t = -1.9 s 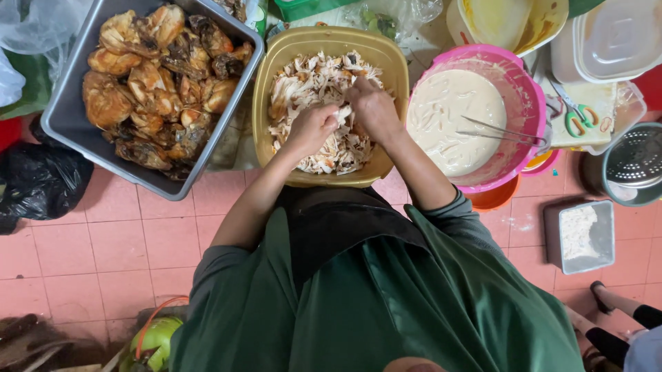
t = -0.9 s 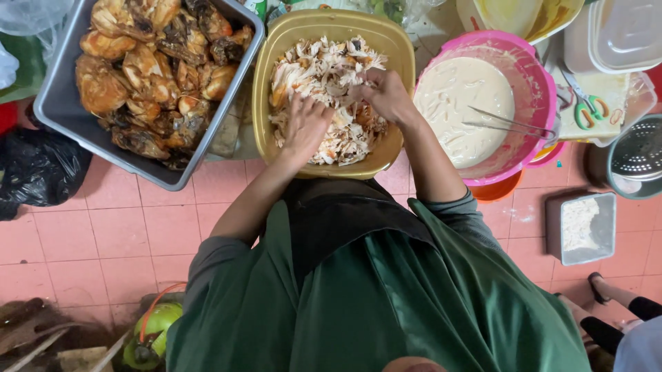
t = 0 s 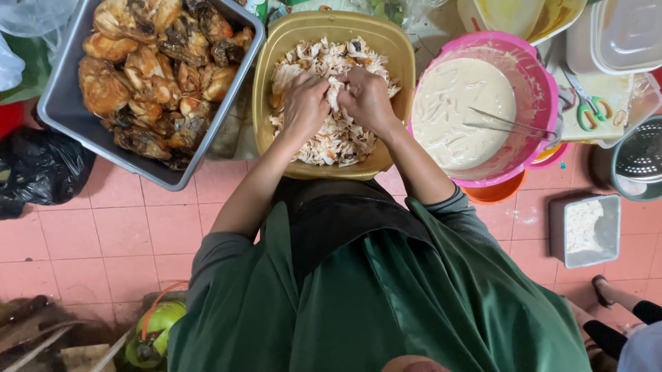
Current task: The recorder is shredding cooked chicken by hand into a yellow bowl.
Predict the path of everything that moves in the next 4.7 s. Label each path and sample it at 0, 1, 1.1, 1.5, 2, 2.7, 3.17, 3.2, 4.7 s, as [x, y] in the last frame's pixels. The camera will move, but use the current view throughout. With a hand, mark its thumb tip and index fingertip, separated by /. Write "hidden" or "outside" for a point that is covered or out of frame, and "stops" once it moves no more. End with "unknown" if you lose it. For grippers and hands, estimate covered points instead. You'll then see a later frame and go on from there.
pale chicken meat chunk: [335, 91] [302, 96] [306, 98] [321, 113] [341, 107] [336, 96] stops
left hand: [321, 96]/[329, 90] [302, 96]/[302, 86] [307, 100]/[300, 94] [306, 101]/[310, 100] [332, 109]/[342, 91] [343, 110]/[340, 97] [333, 108]/[333, 100] [333, 107]/[331, 99] [337, 107]/[335, 105]
right hand: [340, 90]/[353, 92] [349, 89]/[350, 84] [325, 98]/[329, 100] [325, 127]/[322, 124] [341, 111]/[342, 111] [354, 95]/[345, 68] [341, 102]/[341, 87] [339, 101]/[341, 86] [352, 83]/[353, 72]

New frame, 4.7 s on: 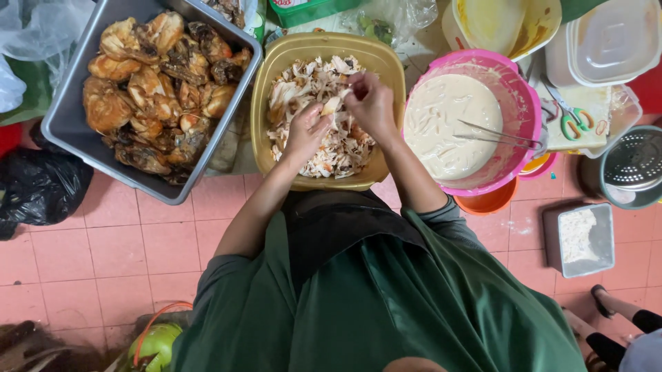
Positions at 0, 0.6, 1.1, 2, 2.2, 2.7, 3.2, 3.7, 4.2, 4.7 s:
pale chicken meat chunk: [332, 104] [320, 109] [313, 106] [323, 100] [322, 99] [322, 107] [322, 105] [323, 97] [315, 106] [320, 108]
left hand: [333, 117]/[331, 115] [324, 115]/[324, 105] [325, 116]/[320, 115] [322, 116]/[322, 103] [320, 116]/[322, 106] [327, 118]/[324, 112] [321, 118]/[321, 110] [324, 113]/[320, 110] [314, 119]/[315, 107] [318, 115]/[319, 110]
right hand: [348, 94]/[348, 84] [330, 110]/[340, 111] [354, 97]/[361, 96] [326, 104]/[330, 87] [328, 101]/[332, 86] [327, 116]/[320, 89] [332, 99]/[331, 93] [325, 104]/[324, 93] [319, 115]/[320, 105] [345, 90]/[346, 94]

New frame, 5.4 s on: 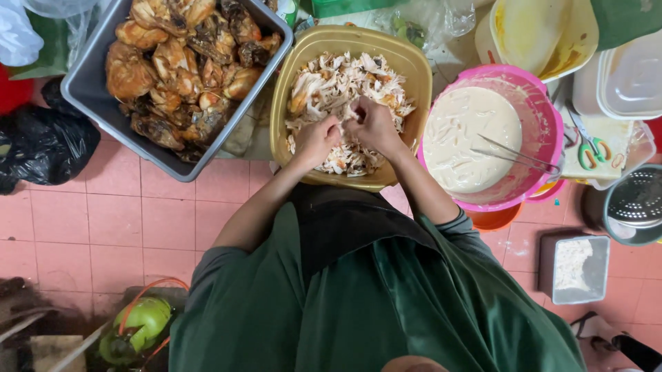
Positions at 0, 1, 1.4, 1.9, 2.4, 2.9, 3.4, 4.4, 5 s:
large cooked chicken breast piece: [305, 90] [343, 96] [324, 94] [349, 102] hidden hidden hidden hidden hidden
white chicken meat piece: hidden hidden hidden hidden hidden [305, 101] [315, 98] [336, 90] [380, 69]
left hand: [337, 128]/[336, 130] [337, 102]/[331, 83] [301, 71]/[300, 64] [349, 109]/[351, 98] [328, 118]/[341, 109] [305, 110]/[311, 102] [298, 97]/[299, 88] [333, 99]/[328, 97] [319, 92]/[319, 97]
right hand: [349, 126]/[351, 117] [345, 107]/[351, 90] [369, 112]/[369, 107] [357, 109]/[353, 104] [365, 93]/[381, 101] [319, 93]/[315, 91] [330, 142]/[327, 125] [336, 95]/[347, 94] [379, 71]/[377, 71]

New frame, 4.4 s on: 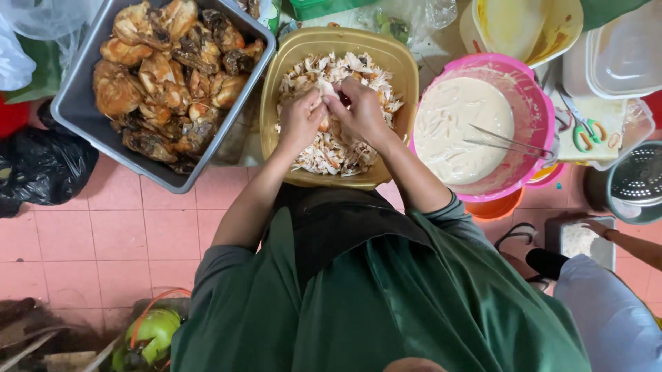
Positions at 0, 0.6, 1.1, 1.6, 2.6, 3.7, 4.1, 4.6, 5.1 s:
white chicken meat piece: [329, 93] [373, 70] [379, 67] [350, 95] [334, 100] [348, 92] [319, 88] hidden hidden
left hand: [326, 102]/[322, 100] [312, 96]/[312, 101] [331, 107]/[338, 101] [345, 107]/[348, 102] [338, 105]/[343, 96] [349, 104]/[351, 87] [317, 94]/[315, 93] [342, 129]/[344, 123] [324, 107]/[327, 106]
right hand: [329, 98]/[340, 97] [371, 72]/[369, 73] [373, 77]/[364, 71] [355, 96]/[357, 91] [341, 110]/[346, 98] [352, 97]/[355, 89] [361, 84]/[364, 78] [347, 121]/[347, 117] [345, 117]/[355, 120]

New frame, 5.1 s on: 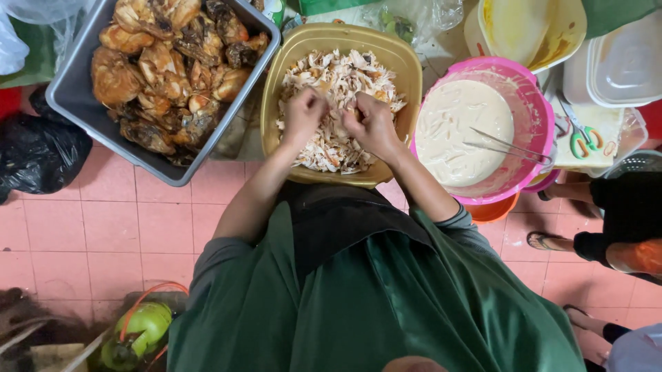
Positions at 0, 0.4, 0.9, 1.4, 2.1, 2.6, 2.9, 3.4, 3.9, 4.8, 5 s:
browned chicken morsel: [350, 105] [330, 97] [331, 97] [330, 103] hidden hidden hidden hidden hidden hidden hidden
thick white chicken strip: hidden hidden hidden hidden [362, 81] [345, 95] [338, 100] [336, 94] [337, 96] [332, 101] [328, 102]
left hand: [323, 102]/[327, 101] [329, 104]/[329, 95] [327, 107]/[329, 103] [332, 109]/[335, 104] [315, 107]/[301, 88] [343, 107]/[341, 90] [337, 108]/[340, 106] [340, 107]/[342, 98] [337, 108]/[339, 99] [336, 107]/[336, 99] [336, 104]/[335, 105]
right hand: [345, 112]/[355, 114] [332, 107]/[332, 100] [353, 92]/[355, 89] [338, 101]/[343, 95] [358, 96]/[362, 84] [349, 109]/[356, 99] [361, 90]/[364, 94] [348, 101]/[348, 99] [344, 102]/[346, 105] [361, 84]/[370, 91] [349, 96]/[357, 96]

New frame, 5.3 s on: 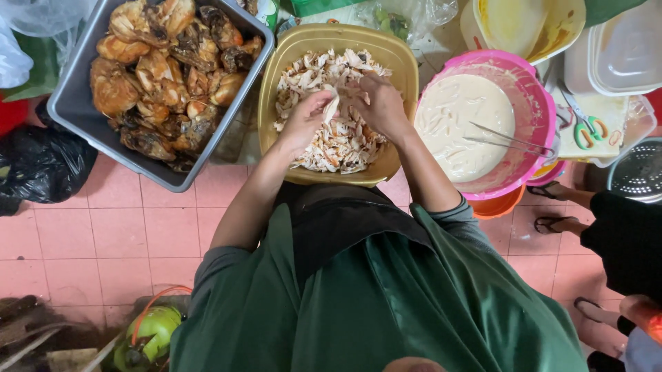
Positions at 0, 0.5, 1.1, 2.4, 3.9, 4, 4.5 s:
left hand: [331, 114]/[337, 95] [328, 110]/[329, 100] [331, 107]/[329, 91] [331, 110]/[329, 98] [339, 112]/[342, 99] [341, 112]/[343, 101] [328, 105]/[333, 109]
right hand: [347, 100]/[352, 90] [336, 110]/[341, 102] [333, 114]/[340, 107] [336, 107]/[338, 100] [346, 107]/[343, 100] [346, 104]/[341, 98] [360, 85]/[358, 86]

